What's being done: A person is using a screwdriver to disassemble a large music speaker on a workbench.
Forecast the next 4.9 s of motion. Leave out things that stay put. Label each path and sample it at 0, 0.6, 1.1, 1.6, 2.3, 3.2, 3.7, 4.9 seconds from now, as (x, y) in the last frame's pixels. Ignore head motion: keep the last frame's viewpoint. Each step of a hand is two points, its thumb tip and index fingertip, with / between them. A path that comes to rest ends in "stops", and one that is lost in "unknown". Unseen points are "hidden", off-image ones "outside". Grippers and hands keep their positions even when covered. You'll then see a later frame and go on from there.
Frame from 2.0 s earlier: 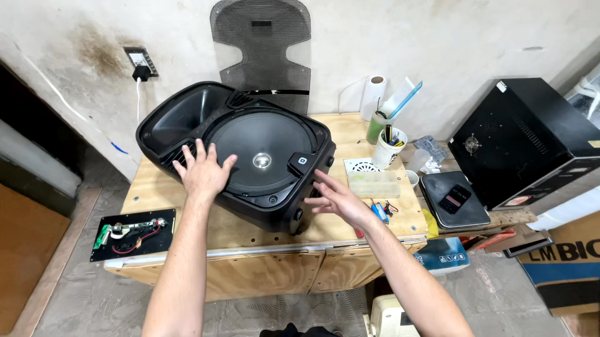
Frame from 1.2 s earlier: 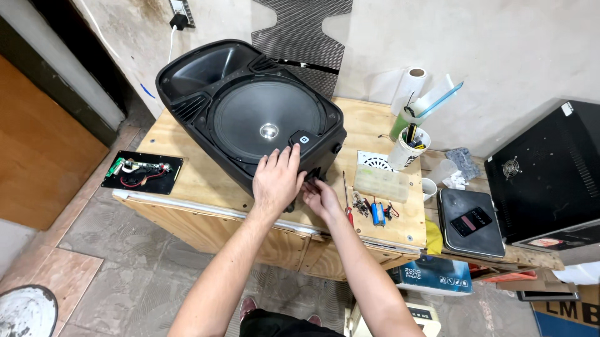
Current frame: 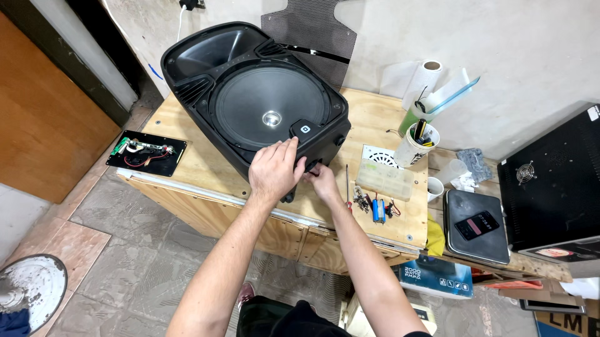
right hand: (300, 171)/(299, 164) (310, 170)/(313, 166) (322, 160)/(314, 161) (330, 156)/(317, 162) (326, 153)/(315, 162) (325, 156)/(317, 161) (326, 160)/(317, 165) (321, 163)/(313, 165)

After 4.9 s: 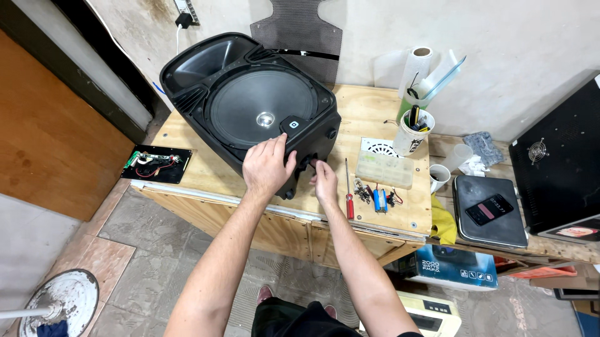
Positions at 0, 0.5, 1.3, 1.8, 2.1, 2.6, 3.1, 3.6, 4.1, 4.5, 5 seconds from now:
large black speaker cabinet: (250, 113) (250, 112) (249, 111) (249, 111) (250, 111) (250, 110) (249, 111) (243, 114) (224, 112) (223, 109) (218, 100)
small black screw knob: (313, 164) (314, 162) (310, 167) (309, 172) (307, 174) (345, 167) (374, 166) stops
left hand: (294, 151)/(285, 135) (292, 150)/(283, 134) (292, 150)/(284, 135) (294, 150)/(285, 134) (294, 150)/(285, 134) (296, 153)/(288, 138) (296, 153)/(288, 138) (295, 155)/(287, 139) (238, 176)/(239, 132) (204, 157)/(224, 118) (239, 160)/(238, 122)
right hand: (319, 160)/(312, 163) (324, 158)/(313, 166) (315, 162)/(312, 161) (306, 179)/(307, 167) (302, 178)/(301, 169) (347, 167)/(349, 161) (375, 165)/(375, 161) (360, 136)/(363, 129) (228, 175)/(242, 142) (222, 166)/(242, 137) (247, 162)/(263, 131)

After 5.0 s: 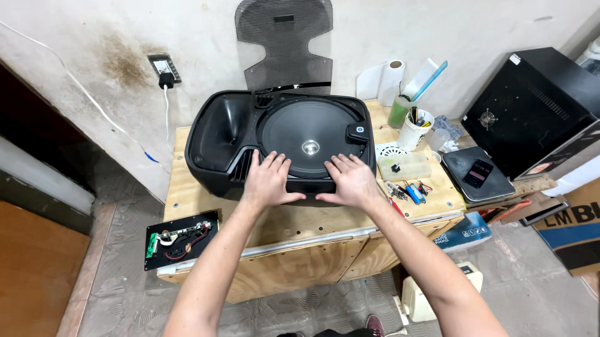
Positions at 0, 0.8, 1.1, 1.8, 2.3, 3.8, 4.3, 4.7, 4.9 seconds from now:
red-handled screwdriver: (394, 203) hidden hidden (386, 194) (384, 199) (397, 86) (394, 81) (386, 82) (386, 78)
left hand: (303, 196)/(291, 160) (322, 190)/(301, 160) (323, 187)/(302, 158) (323, 186)/(305, 159) (324, 183)/(305, 158) (327, 144)/(315, 144) (386, 105)/(392, 101) (384, 109)/(387, 113) (384, 110)/(386, 114)
right hand: (318, 194)/(326, 161) (333, 189)/(337, 154) (336, 187)/(341, 151) (391, 201)/(393, 199) (383, 211)/(391, 210) (424, 39)/(403, 63) (413, 36)/(396, 59) (392, 44)/(388, 68) (390, 47)/(387, 68)

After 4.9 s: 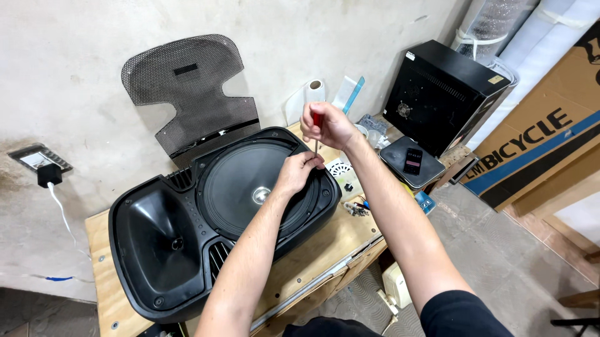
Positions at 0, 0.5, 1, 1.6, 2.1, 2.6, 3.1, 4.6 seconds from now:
right hand: (311, 106)/(314, 126) (308, 96)/(305, 116) (300, 101)/(314, 117) (304, 122)/(321, 120) (313, 139)/(318, 131) (292, 135)/(298, 129) (297, 95)/(312, 119) (314, 96)/(306, 108)

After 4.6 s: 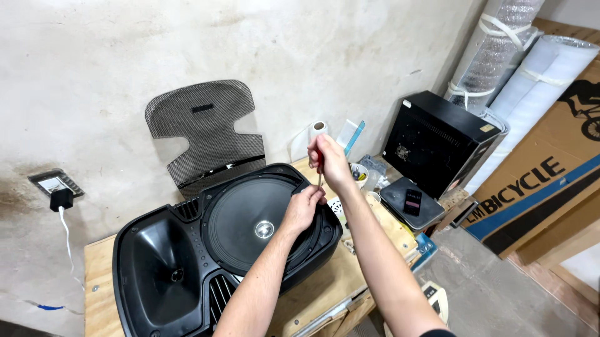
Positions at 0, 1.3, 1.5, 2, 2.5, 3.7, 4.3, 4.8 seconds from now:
red-handled screwdriver: (321, 171) (317, 181) (316, 183) (318, 179) (317, 185) (312, 180) (319, 179) (318, 183)
left hand: (319, 191)/(325, 194) (310, 200)/(313, 204) (318, 196)/(320, 197) stops
right hand: (315, 138)/(308, 149) (304, 149)/(316, 144) (308, 140)/(310, 151) (312, 141)/(304, 151) (306, 141)/(315, 160) (305, 144)/(297, 157) (308, 170)/(319, 169) (295, 174)/(318, 166)

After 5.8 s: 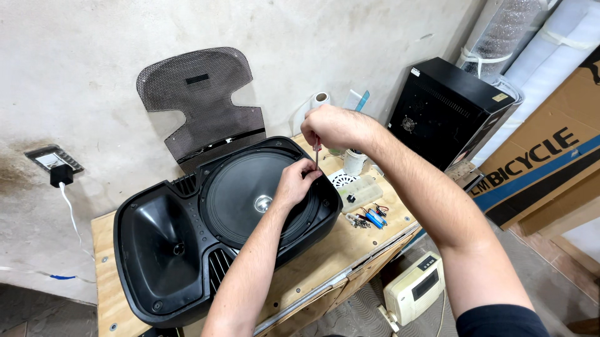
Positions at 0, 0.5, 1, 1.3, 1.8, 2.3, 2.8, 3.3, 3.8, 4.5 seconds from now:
red-handled screwdriver: (317, 150) (321, 148) (320, 149) (317, 150) (315, 150) (317, 149) (315, 161) (308, 177) (307, 193) (308, 202)
left hand: (321, 173)/(317, 169) (318, 180)/(316, 175) (316, 175)/(320, 169) (319, 173)/(319, 169) (317, 185)/(312, 179) (314, 186)/(310, 184) (300, 196)/(294, 194) (303, 205)/(308, 201) (309, 210)/(310, 204) (311, 216)/(312, 210)
right hand: (314, 145)/(317, 144) (321, 141)/(321, 139) (319, 146)/(318, 137) (308, 148)/(310, 128) (315, 144)/(313, 140) (318, 141)/(316, 135) (323, 152)/(319, 147) (309, 166)/(304, 162) (305, 178)/(301, 175) (294, 155)/(310, 173)

